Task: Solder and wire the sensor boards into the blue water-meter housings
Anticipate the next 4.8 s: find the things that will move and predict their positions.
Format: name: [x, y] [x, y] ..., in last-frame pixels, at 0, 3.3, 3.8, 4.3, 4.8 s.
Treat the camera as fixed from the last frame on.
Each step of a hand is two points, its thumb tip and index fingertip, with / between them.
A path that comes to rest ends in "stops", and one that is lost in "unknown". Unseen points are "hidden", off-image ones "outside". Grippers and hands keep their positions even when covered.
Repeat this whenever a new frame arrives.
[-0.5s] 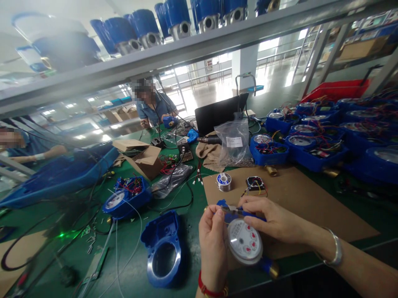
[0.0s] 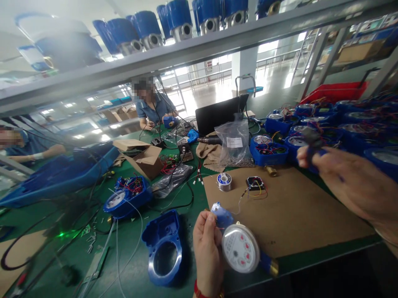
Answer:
blue-handled cutting pliers: [318, 151] [316, 213] stops
blue plastic meter housing: [164, 246] hidden hidden [281, 226] [237, 205]
water meter body with white dial: [240, 248] [244, 247] [246, 253] [249, 265] [242, 250]
right hand: [297, 173]/[286, 179] [238, 259]/[248, 228] unknown

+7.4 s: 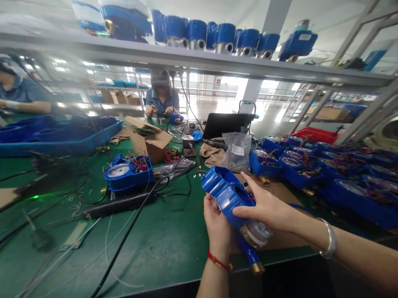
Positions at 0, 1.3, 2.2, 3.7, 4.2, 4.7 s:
blue plastic meter housing: [228, 195] [267, 193] [246, 196] [238, 208] [238, 207] [235, 209]
left hand: [232, 200]/[220, 193] [251, 195]/[252, 198] [245, 192]/[233, 189] [233, 197]/[223, 201] [233, 201]/[220, 199] [225, 202]/[214, 193]
right hand: [232, 210]/[243, 173] [271, 183]/[258, 192] [263, 210]/[256, 189] [259, 221]/[249, 201] [251, 194]/[256, 200] [243, 188]/[234, 185]

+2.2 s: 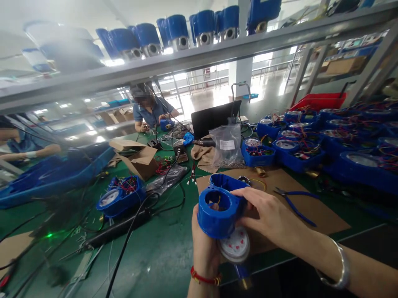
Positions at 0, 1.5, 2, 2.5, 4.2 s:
blue plastic meter housing: [221, 205] [212, 222] [210, 223] [213, 221] [231, 230]
left hand: [217, 203]/[212, 197] [204, 211]/[198, 215] [207, 215]/[198, 212] [207, 213]/[195, 204] [269, 278]/[237, 235]
right hand: [240, 218]/[229, 197] [233, 235]/[218, 215] [217, 208]/[222, 215] [216, 199]/[206, 197] [217, 206]/[217, 210]

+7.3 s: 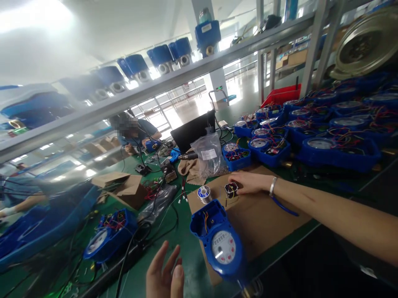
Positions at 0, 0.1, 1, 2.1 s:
blue plastic meter housing: [217, 238] [217, 238] [217, 238] [222, 231]
black square module with coloured wires: [231, 190] [233, 184] [192, 201] [202, 199]
right hand: [238, 192]/[232, 186] [239, 188]/[235, 181] [199, 210]/[191, 193] [220, 242]/[221, 208]

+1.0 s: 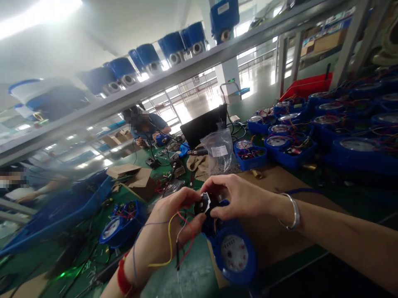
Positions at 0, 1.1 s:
blue plastic meter housing: [229, 243] [232, 234]
black square module with coloured wires: [203, 204] [214, 205]
left hand: [205, 216]/[203, 204] [213, 214]/[215, 205]
right hand: [211, 214]/[201, 194] [230, 245]/[232, 210]

